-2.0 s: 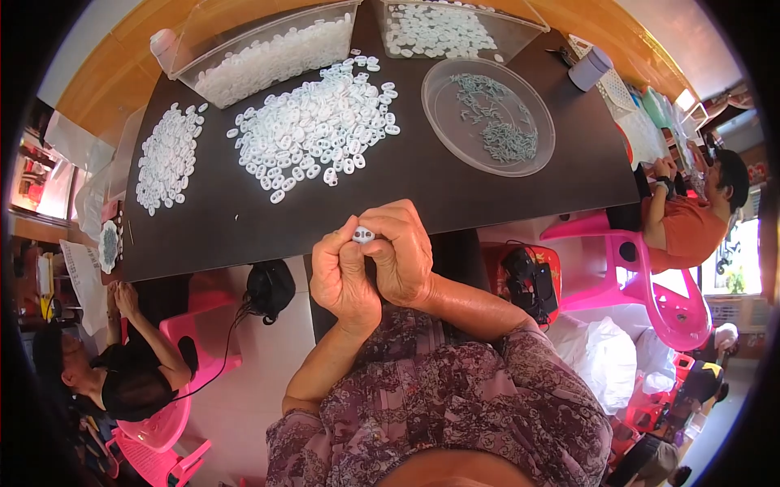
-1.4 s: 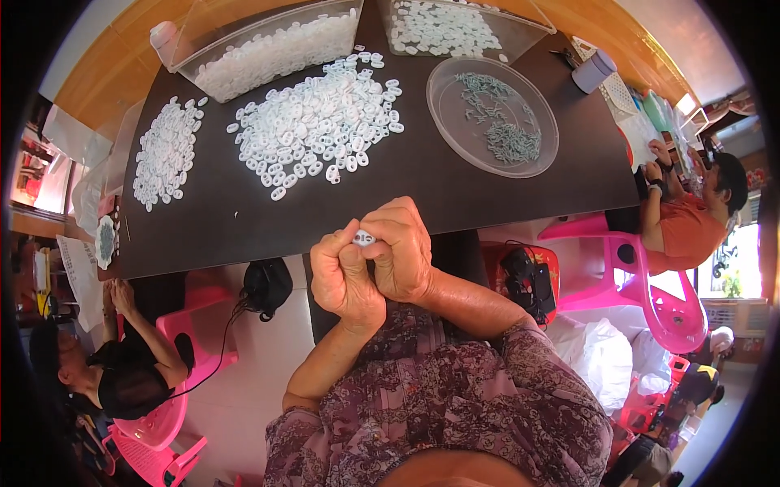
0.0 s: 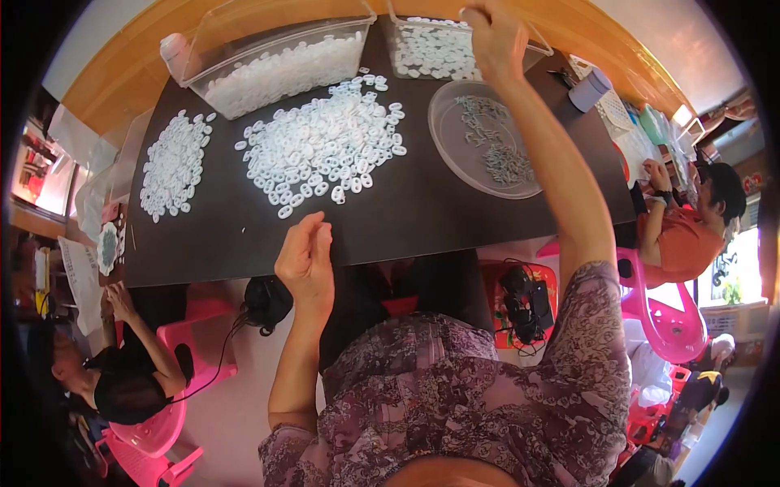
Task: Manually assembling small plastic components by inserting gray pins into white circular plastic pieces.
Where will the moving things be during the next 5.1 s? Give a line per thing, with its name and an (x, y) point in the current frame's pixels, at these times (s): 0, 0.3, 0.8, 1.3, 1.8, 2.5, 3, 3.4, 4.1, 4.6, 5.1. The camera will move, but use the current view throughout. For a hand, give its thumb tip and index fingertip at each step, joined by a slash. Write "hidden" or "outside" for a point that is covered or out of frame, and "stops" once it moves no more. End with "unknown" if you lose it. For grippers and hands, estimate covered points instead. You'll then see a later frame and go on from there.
white oval plastic piece: hidden hidden hidden hidden (331, 207) (347, 226) (355, 224) stops
left hand: (325, 226)/(320, 215) (382, 275)/(385, 264) outside/(455, 483) outside/(421, 486) (325, 244)/(323, 238) (344, 223)/(344, 222) (351, 223)/(352, 221) unknown
right hand: (469, 16)/(470, 13) (452, 30)/(454, 29) (365, 191)/(348, 191) (347, 198)/(347, 197) (341, 202)/(341, 201) (389, 210)/(386, 204) (474, 141)/(467, 136) (472, 146)/(470, 145) (438, 142)/(441, 140) (442, 138)/(443, 135) (440, 142)/(435, 137)

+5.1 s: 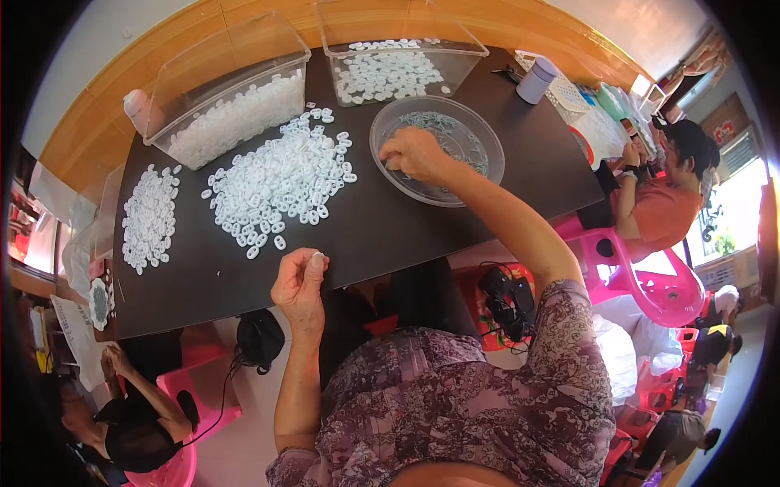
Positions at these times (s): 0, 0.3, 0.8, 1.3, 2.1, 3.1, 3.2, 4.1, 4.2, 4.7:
white oval plastic piece: (318, 254) (318, 254) (321, 255) (325, 267) (323, 271) (312, 275) (309, 275) (277, 280) (274, 280) (293, 272)
white oval plastic piece: (279, 242) (279, 242) (279, 242) (279, 242) (279, 242) (279, 242) (279, 242) (280, 250) (287, 256) (299, 264)
small gray pins: hidden hidden (366, 214) (335, 264) (329, 269) (319, 274) (316, 274) (284, 277) (280, 277) (300, 273)
left hand: (317, 257)/(316, 253) (317, 257)/(315, 252) (315, 254)/(316, 251) (325, 268)/(327, 262) (326, 273)/(327, 271) (315, 276)/(317, 272) (311, 276)/(313, 272) unknown
right hand: (392, 161)/(387, 157) (389, 161)/(391, 159) (375, 211)/(372, 200) (342, 263)/(336, 249) (334, 271)/(332, 259) (323, 271)/(322, 263) (323, 268)/(321, 260) (291, 248)/(294, 241) (297, 257)/(298, 248) (311, 262)/(307, 253)

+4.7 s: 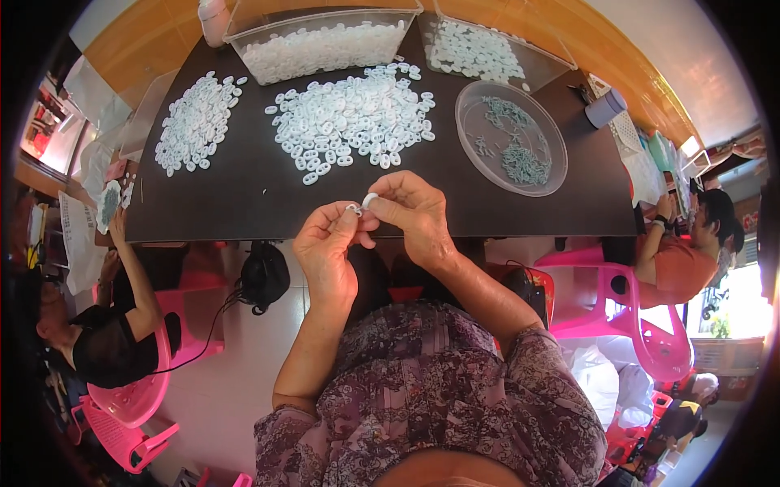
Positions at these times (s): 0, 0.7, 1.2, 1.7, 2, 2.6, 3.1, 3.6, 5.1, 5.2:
white oval plastic piece: (353, 208) (369, 231) (381, 257) (393, 244) (396, 238) (394, 230) (390, 229) (383, 223) (375, 226) (375, 227)
white oval plastic piece: (369, 200) (395, 228) (405, 244) (413, 236) (417, 231) (401, 225) (391, 222) (384, 216) (377, 219) (377, 222)
small gray pins: (361, 211) (378, 230) (390, 253) (401, 242) (404, 237) (396, 226) (389, 223) (382, 218) (375, 222) (375, 225)
left hand: (350, 209)/(356, 206) (366, 232)/(370, 226) (383, 261)/(381, 244) (396, 247)/(395, 235) (398, 241)/(398, 231) (396, 232)/(391, 212) (380, 224)/(382, 208) (373, 221)/(375, 205) (359, 227)/(365, 211) (358, 228)/(365, 213)
right hand: (375, 203)/(373, 193) (403, 227)/(398, 212) (412, 239)/(405, 234) (419, 234)/(415, 230) (421, 230)/(419, 226) (408, 225)/(407, 220) (398, 236)/(399, 213) (385, 230)/(390, 209) (375, 232)/(383, 210) (377, 229)/(384, 211)

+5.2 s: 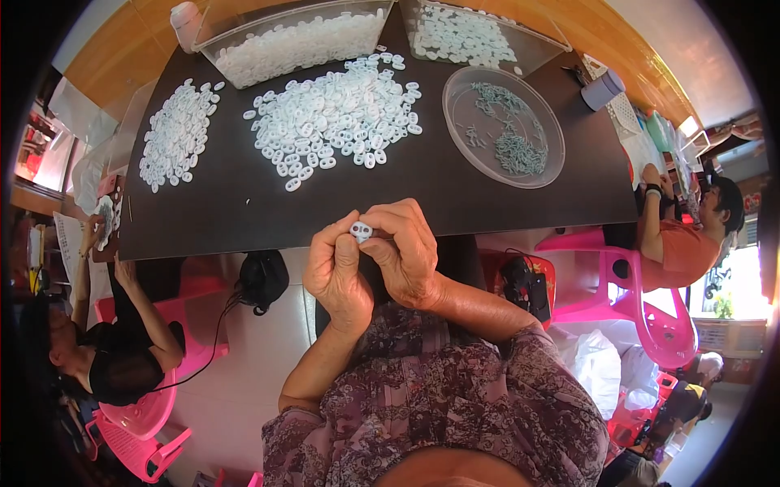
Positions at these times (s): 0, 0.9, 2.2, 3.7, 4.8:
white oval plastic piece: hidden hidden hidden (387, 194) (371, 208)
left hand: (343, 236)/(350, 219) (352, 237)/(355, 223) (343, 185)/(350, 169) (380, 188)/(381, 188) (370, 208)/(370, 195)
right hand: (364, 236)/(369, 217) (362, 230)/(367, 219) outside (458, 124)/(461, 123) (389, 206)/(385, 198)

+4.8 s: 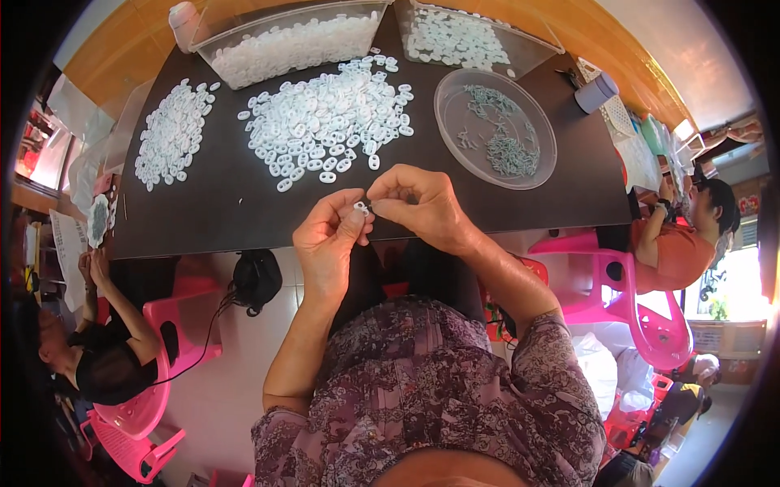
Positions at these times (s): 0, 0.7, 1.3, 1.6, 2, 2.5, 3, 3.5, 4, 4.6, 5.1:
white oval plastic piece: (361, 208) (358, 218) (361, 225) (362, 230) (361, 227) (360, 225) (350, 211) stops
white oval plastic piece: (374, 162) (374, 162) (374, 162) (374, 162) (374, 162) (374, 162) (373, 159) (374, 180) (364, 193) (363, 187) (359, 194)
small gray pins: (369, 206) (366, 216) (365, 223) (364, 229) (365, 227) (361, 217) (358, 208) (360, 207) (360, 205) (358, 204) (353, 205)
left hand: (360, 208)/(360, 196) (361, 221)/(360, 206) (361, 229)/(360, 217) (361, 232)/(363, 221) (360, 229)/(362, 216) (361, 228)/(361, 216) (350, 214)/(349, 199) (353, 214)/(353, 196) (354, 209)/(358, 195) (353, 212)/(353, 196) (350, 211)/(349, 197)
right hand: (379, 206)/(375, 198) (375, 215)/(373, 204) (373, 223)/(371, 212) (371, 227)/(370, 216) (375, 222)/(372, 216) (370, 221)/(372, 219) (379, 162)/(390, 158) (384, 181)/(388, 182) (374, 196)/(369, 202) (376, 184)/(369, 185) (372, 191)/(372, 200)

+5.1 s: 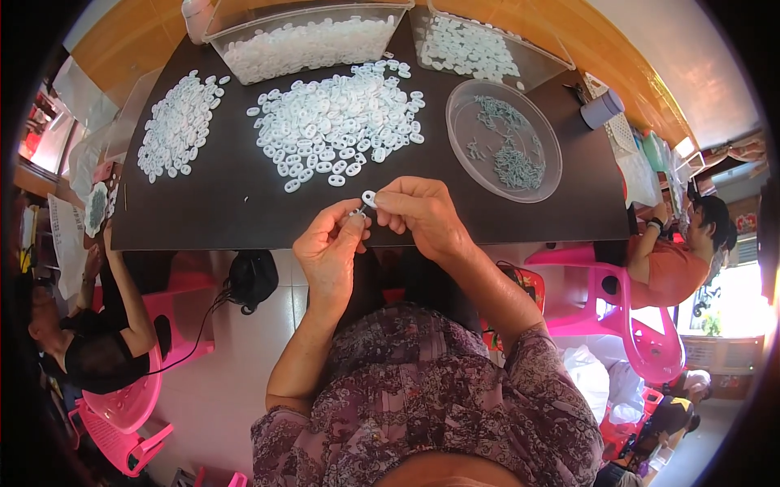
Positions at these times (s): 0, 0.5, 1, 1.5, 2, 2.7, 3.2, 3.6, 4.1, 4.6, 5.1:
white oval plastic piece: (356, 214) (357, 218) (354, 219) (349, 222) (354, 221) (348, 223) (343, 217) (343, 222) (341, 225) stops
white oval plastic piece: (369, 198) (365, 204) (357, 213) (348, 214) (351, 211) (345, 214) (341, 211) (340, 212) (340, 216) (337, 218) (335, 220)
small gray pins: (362, 209) (362, 214) (356, 216) (349, 216) (351, 215) (347, 217) (342, 212) (342, 215) (341, 219) (338, 220) (336, 223)
left hand: (359, 215)/(359, 201) (359, 220)/(359, 205) (357, 222)/(355, 200) (344, 217)/(347, 203) (341, 216)/(344, 201) (342, 220)/(339, 204) (336, 216)/(336, 201) (331, 216)/(332, 199) (331, 220)/(332, 204) (330, 222)/(329, 203) (325, 225)/(329, 210)
right hand: (383, 196)/(381, 205) (380, 203)/(376, 209) (370, 211)/(371, 217) (363, 215)/(363, 206) (361, 224)/(360, 204) (360, 215)/(358, 216) (356, 217)/(352, 203) (352, 226)/(348, 206) (349, 231)/(350, 214) (343, 233)/(341, 209) (342, 236)/(342, 213)

